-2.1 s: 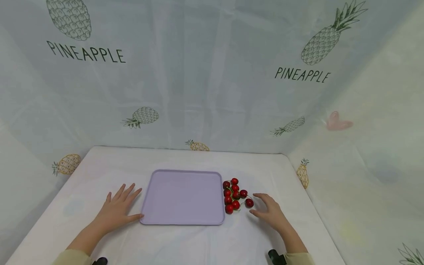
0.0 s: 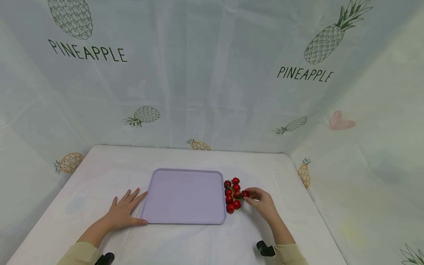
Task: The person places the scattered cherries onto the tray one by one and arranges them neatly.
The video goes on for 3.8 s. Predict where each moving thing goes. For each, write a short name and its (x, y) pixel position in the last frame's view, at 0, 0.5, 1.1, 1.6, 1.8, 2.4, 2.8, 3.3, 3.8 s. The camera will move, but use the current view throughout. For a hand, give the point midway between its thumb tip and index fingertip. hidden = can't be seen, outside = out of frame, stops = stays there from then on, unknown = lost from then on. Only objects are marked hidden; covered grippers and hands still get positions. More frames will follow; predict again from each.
red cherry: (245, 194) (227, 189) (202, 186) (185, 184) (179, 183) (165, 179) (160, 177) stops
right hand: (246, 197) (227, 192) (202, 190) (184, 187) (179, 186) (163, 182) (158, 181) stops

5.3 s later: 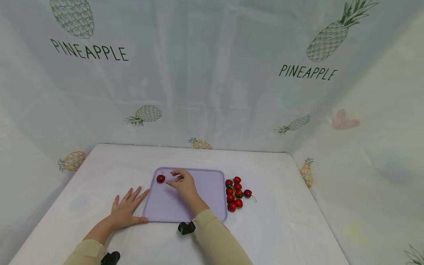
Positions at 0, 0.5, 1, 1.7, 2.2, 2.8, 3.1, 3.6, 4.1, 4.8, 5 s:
red cherry: (232, 207) (232, 207) (232, 207) (233, 206) (233, 206) (233, 206) (231, 203) (213, 198) (197, 186) (183, 178) (180, 178)
right hand: (168, 180) (188, 186) (217, 199) (233, 208) (232, 209) (232, 209) (230, 205) (212, 200) (197, 188) (183, 181) (181, 182)

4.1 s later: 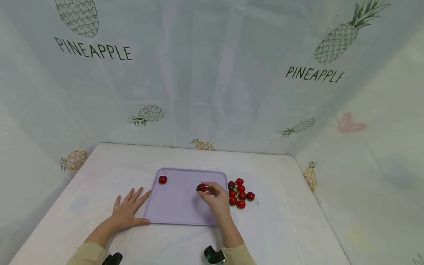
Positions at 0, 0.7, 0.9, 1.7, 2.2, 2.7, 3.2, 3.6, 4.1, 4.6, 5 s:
red cherry: (201, 188) (186, 180) (183, 179) (176, 179) stops
right hand: (201, 190) (186, 183) (183, 183) (174, 182) (174, 184) (173, 184) (173, 184) (173, 184) (173, 184) (180, 185) (191, 192)

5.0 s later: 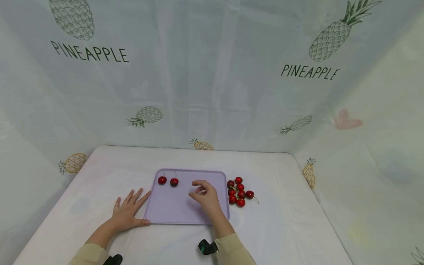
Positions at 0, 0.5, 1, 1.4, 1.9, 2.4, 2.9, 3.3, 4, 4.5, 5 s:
red cherry: (240, 202) (240, 202) (240, 202) (241, 203) (241, 203) (241, 203) (241, 201) (234, 195) (209, 186) (199, 179) (189, 179)
right hand: (190, 191) (210, 203) (226, 208) (240, 207) (240, 206) (239, 205) (241, 202) (233, 198) (208, 188) (198, 181) (188, 182)

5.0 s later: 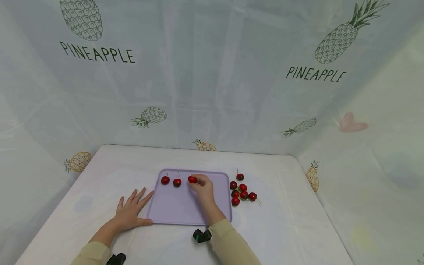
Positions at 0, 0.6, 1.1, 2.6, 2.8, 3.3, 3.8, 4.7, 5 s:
right hand: (191, 182) (189, 183) (190, 184) (189, 185) (191, 184) (200, 185) (216, 196) (237, 202) (237, 202)

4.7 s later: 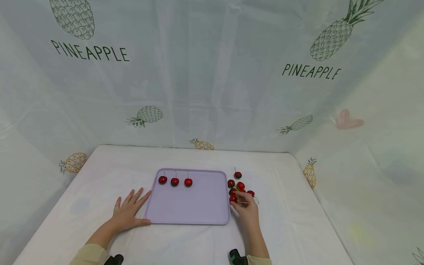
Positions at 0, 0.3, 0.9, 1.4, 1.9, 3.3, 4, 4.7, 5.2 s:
red cherry: (233, 199) (233, 199) (233, 197) (230, 195) (216, 190) (201, 182) stops
right hand: (235, 200) (235, 200) (234, 199) (230, 196) (217, 192) (200, 185) stops

